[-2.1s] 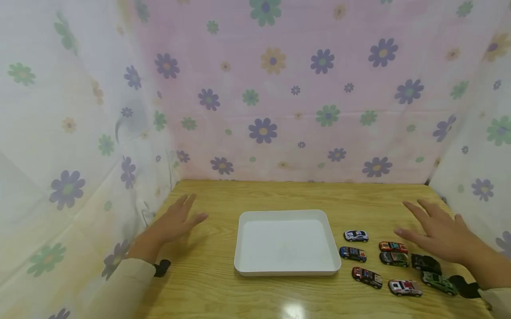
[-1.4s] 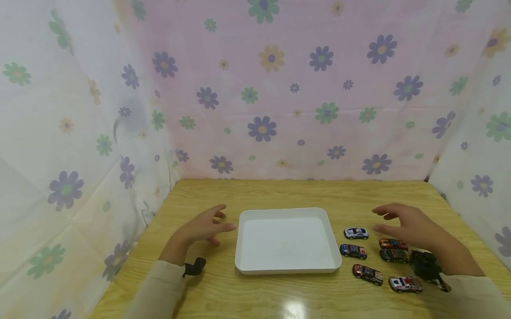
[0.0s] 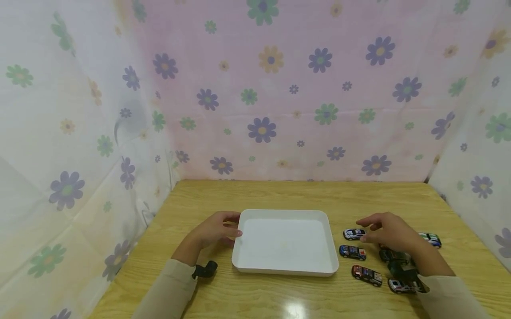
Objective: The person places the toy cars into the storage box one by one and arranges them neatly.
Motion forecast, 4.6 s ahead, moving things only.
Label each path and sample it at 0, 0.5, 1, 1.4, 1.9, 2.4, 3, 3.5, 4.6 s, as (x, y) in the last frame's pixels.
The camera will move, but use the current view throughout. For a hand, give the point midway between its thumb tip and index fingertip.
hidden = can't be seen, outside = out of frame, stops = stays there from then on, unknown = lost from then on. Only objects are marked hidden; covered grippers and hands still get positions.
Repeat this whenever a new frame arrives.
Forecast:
white and blue toy car: (354, 234) (355, 234) (353, 234) (350, 231) (346, 226) (332, 219) (316, 215) (303, 217) (278, 222)
right hand: (352, 231) (352, 234) (351, 234) (347, 232) (344, 225) (331, 220) (315, 217) (301, 218) (276, 224)

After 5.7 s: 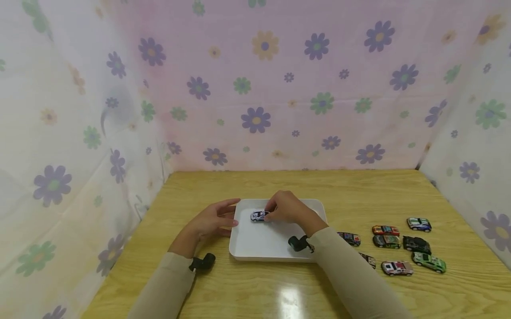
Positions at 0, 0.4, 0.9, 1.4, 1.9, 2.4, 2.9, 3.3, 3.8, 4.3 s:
right hand: (260, 217) (256, 213) (253, 212) (253, 212) (265, 206) (295, 206) (328, 209) (345, 218) (347, 223) (346, 229)

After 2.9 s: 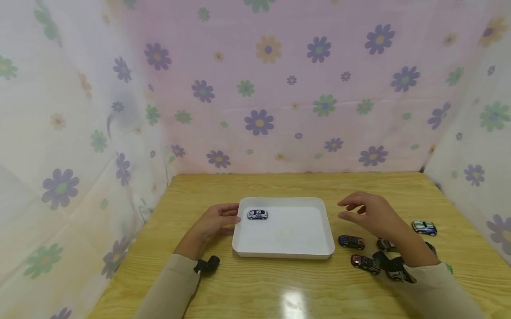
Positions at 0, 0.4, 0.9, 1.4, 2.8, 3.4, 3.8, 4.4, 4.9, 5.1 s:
dark blue toy car with orange rear: (351, 242) (351, 242) (351, 242) (351, 242) (354, 241) (345, 226) (333, 220) (320, 211) (308, 209) (305, 207)
right hand: (332, 210) (348, 219) (351, 225) (350, 231) (351, 240) (342, 226) (331, 221) (318, 213) (307, 209) (303, 209)

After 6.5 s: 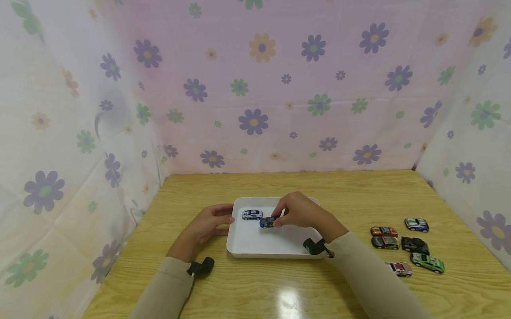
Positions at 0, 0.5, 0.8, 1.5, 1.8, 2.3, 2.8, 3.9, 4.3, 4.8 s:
dark blue toy car with orange rear: (269, 222) (263, 224) (260, 225) (253, 228) stops
right hand: (268, 223) (260, 224) (258, 225) (251, 229) (251, 230) (250, 229) (251, 227) (285, 219) (308, 217) (327, 220)

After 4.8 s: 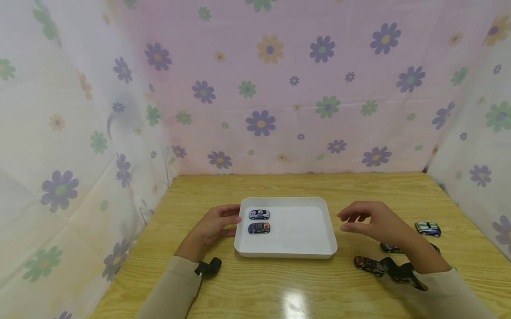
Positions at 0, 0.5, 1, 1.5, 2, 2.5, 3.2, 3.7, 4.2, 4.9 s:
red and black toy car: (369, 265) (369, 265) (369, 265) (369, 265) (369, 264) (368, 263) (368, 263) (365, 259) (362, 247) (343, 233)
right hand: (335, 222) (350, 239) (364, 256) (368, 260) (367, 263) (365, 262) (365, 263) (363, 260) (358, 247) (339, 232)

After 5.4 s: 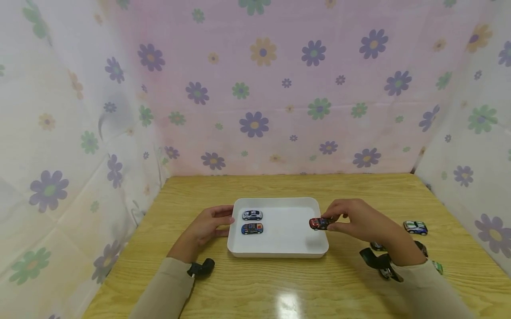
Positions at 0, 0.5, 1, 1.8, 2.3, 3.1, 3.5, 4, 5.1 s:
red and black toy car: (321, 223) (304, 216) (286, 213) (264, 229) (255, 236) (253, 245) stops
right hand: (319, 224) (302, 217) (284, 214) (262, 229) (254, 235) (251, 244) stops

